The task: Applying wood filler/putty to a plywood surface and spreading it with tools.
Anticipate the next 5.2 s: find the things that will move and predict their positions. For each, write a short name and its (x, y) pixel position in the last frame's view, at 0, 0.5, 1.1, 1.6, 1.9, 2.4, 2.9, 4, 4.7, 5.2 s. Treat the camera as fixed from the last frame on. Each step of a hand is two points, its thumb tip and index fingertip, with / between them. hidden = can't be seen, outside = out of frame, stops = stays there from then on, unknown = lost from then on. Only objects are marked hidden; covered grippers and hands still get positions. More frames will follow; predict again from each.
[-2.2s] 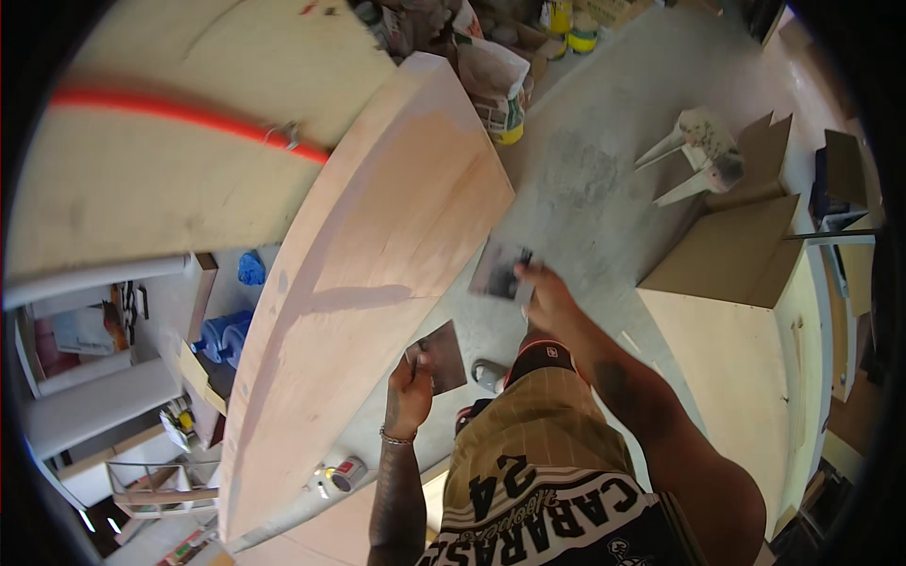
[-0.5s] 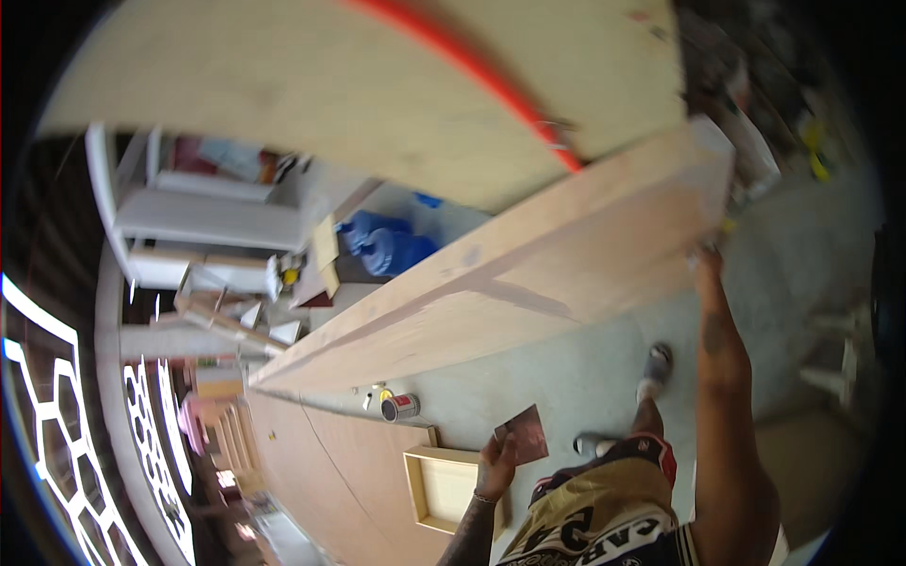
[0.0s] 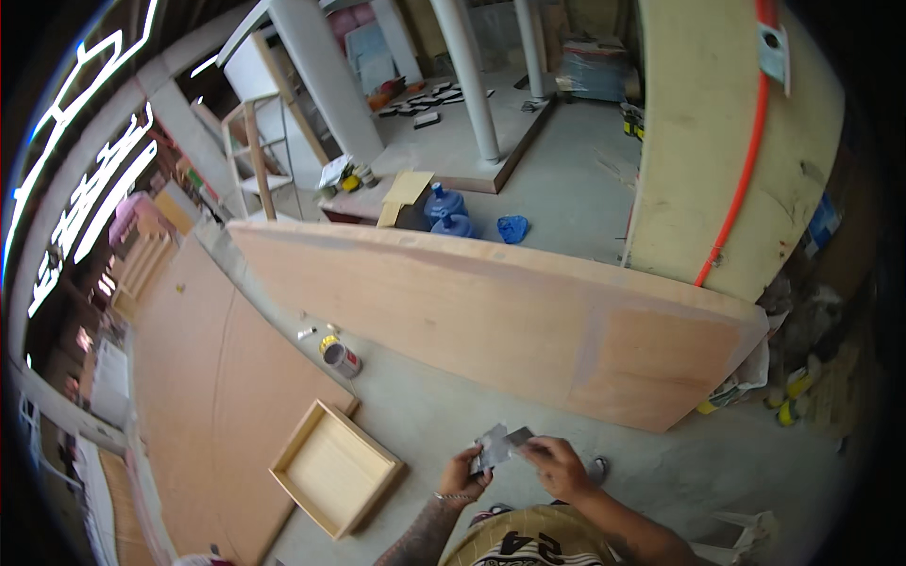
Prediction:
shiny metal putty scraper: (490, 447) (363, 506) (313, 427) (299, 399) (297, 378) (328, 380) (341, 373) (318, 348) (302, 361) (330, 371)
dark metal putty scraper: (518, 440) (448, 379) (401, 334) (395, 333) (359, 318) (327, 351) hidden (315, 336) (320, 343) (336, 346)
left hand: (475, 447)/(481, 446) (353, 513)/(357, 511) (303, 437)/(308, 436) (291, 404)/(295, 402) (289, 383)/(294, 382) (321, 386)/(327, 387) (334, 380)/(340, 382) (311, 352)/(317, 348) (292, 367)/(298, 364) (324, 375)/(329, 377)
right hand: (549, 466)/(536, 447) (637, 470)/(644, 474) (401, 328)/(412, 335) (389, 331)/(403, 332) (358, 316)/(363, 315) (332, 348)/(329, 352) (351, 367)/(354, 366) (320, 340)/(311, 337) (328, 339)/(319, 343) (342, 343)/(336, 345)

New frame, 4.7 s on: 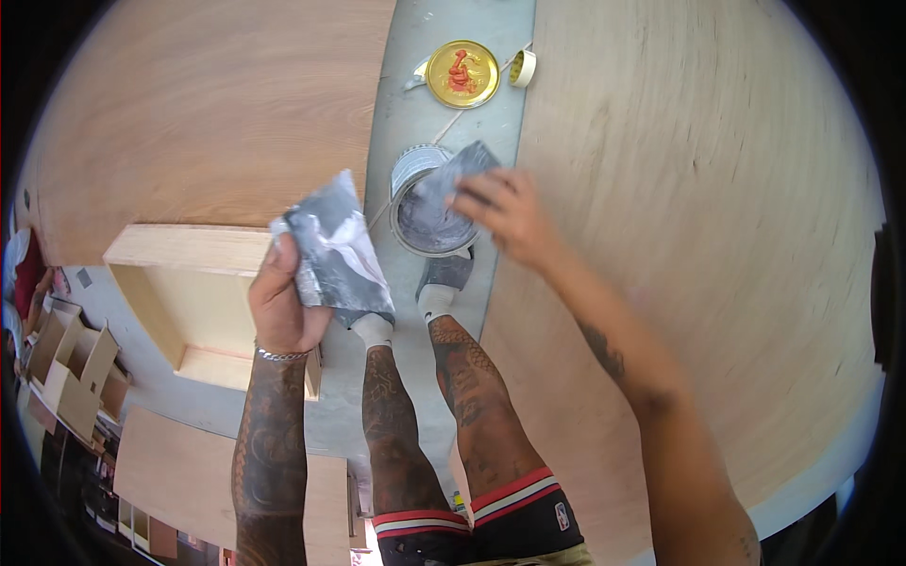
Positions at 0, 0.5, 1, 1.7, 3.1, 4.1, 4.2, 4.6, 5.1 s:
shiny metal putty scraper: (335, 249) (379, 303) (379, 279) outside outside outside outside outside outside
dark metal putty scraper: (456, 180) (464, 95) (469, 94) outside outside outside outside outside outside
left hand: (276, 239)/(316, 211) (354, 308)/(360, 288) (347, 293)/(356, 267) outside outside outside outside outside outside
right hand: (482, 211)/(453, 194) (480, 114)/(467, 92) (487, 113)/(472, 89) outside outside outside outside outside outside

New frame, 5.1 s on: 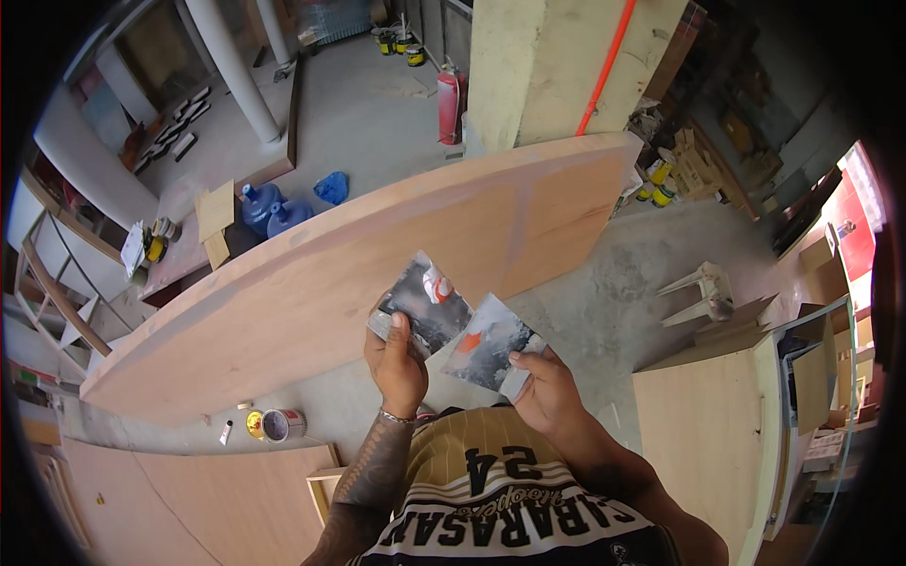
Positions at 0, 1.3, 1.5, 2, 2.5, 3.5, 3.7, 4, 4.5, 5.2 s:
shiny metal putty scraper: (422, 304) (546, 307) (547, 317) (550, 337) (551, 336) (537, 332) (534, 326) (532, 319) (500, 284) (536, 331)
dark metal putty scraper: (494, 347) (585, 323) (606, 293) (590, 308) (589, 328) (585, 341) (575, 329) (599, 305) (582, 333) (610, 302)
left hand: (392, 316)/(396, 293) (526, 294)/(533, 283) (530, 299)/(537, 289) (531, 316)/(539, 308) (528, 322)/(542, 316) (516, 323)/(534, 319) (514, 318)/(527, 311) (506, 319)/(505, 305) (475, 295)/(476, 285) (526, 310)/(541, 315)
right hand: (517, 358)/(503, 330) (607, 346)/(585, 323) (626, 325)/(612, 305) (609, 344)/(593, 330) (610, 357)/(592, 336) (595, 369)/(600, 358) (589, 360)/(578, 336) (624, 308)/(611, 292) (589, 331)/(580, 323) (622, 313)/(618, 294)

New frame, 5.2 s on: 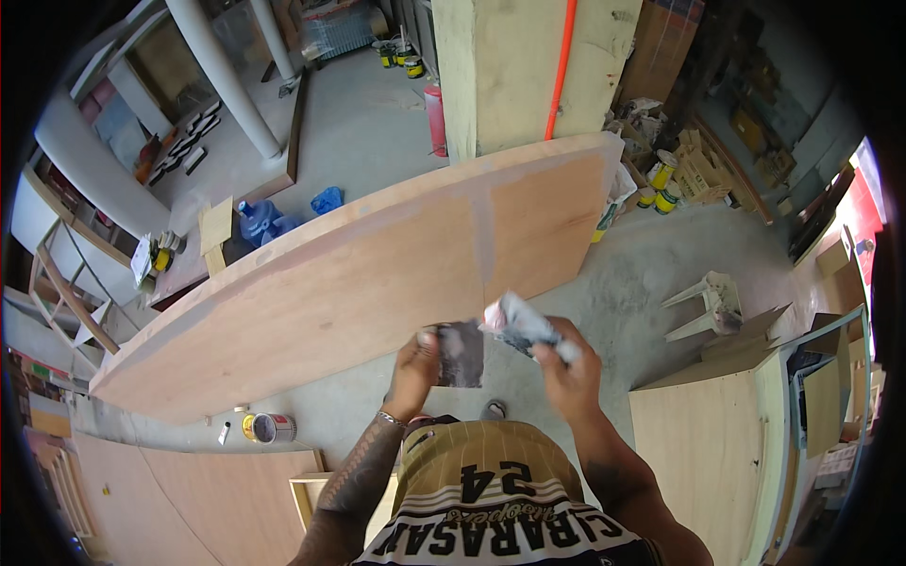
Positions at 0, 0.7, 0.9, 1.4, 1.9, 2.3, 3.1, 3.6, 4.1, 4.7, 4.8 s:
shiny metal putty scraper: (453, 354) (445, 356) (447, 354) (434, 342) (453, 356) (448, 349) (461, 350) (437, 344) (453, 359) (460, 355) (463, 357)
dark metal putty scraper: (525, 327) (486, 351) (485, 346) (505, 366) (504, 346) (478, 351) (564, 349) (505, 359) (494, 339) (497, 349) (514, 354)
left hand: (438, 331)/(463, 336) (433, 340)/(443, 333) (430, 341)/(441, 332) (415, 338)/(432, 329) (437, 343)/(448, 340) (430, 339)/(449, 332) (457, 379)/(467, 351) (413, 341)/(428, 330) (442, 342)/(456, 333) (440, 341)/(460, 337) (433, 343)/(452, 338)
right hand: (540, 340)/(537, 317) (511, 380)/(488, 366) (507, 382)/(488, 368) (536, 383)/(506, 363) (520, 364)/(517, 334) (504, 387)/(480, 375) (583, 369)/(571, 335) (539, 383)/(509, 365) (523, 379)/(500, 367) (524, 382)/(496, 366) (539, 384)/(510, 367)

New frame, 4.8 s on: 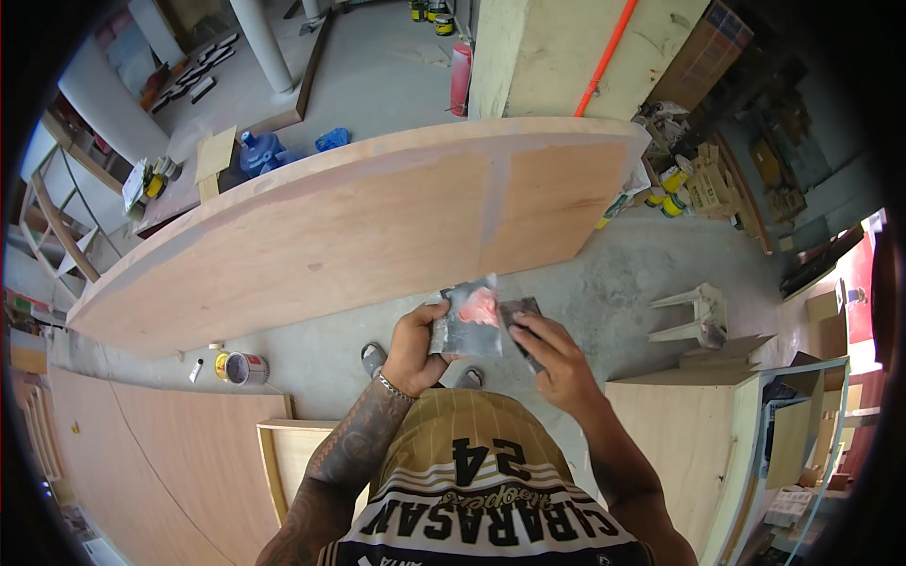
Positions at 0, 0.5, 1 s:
shiny metal putty scraper: (469, 318) (467, 299) (464, 314)
dark metal putty scraper: (521, 323) (511, 328) (501, 338)
right hand: (541, 358)/(516, 336) (528, 348)/(526, 310) (506, 383)/(508, 371)

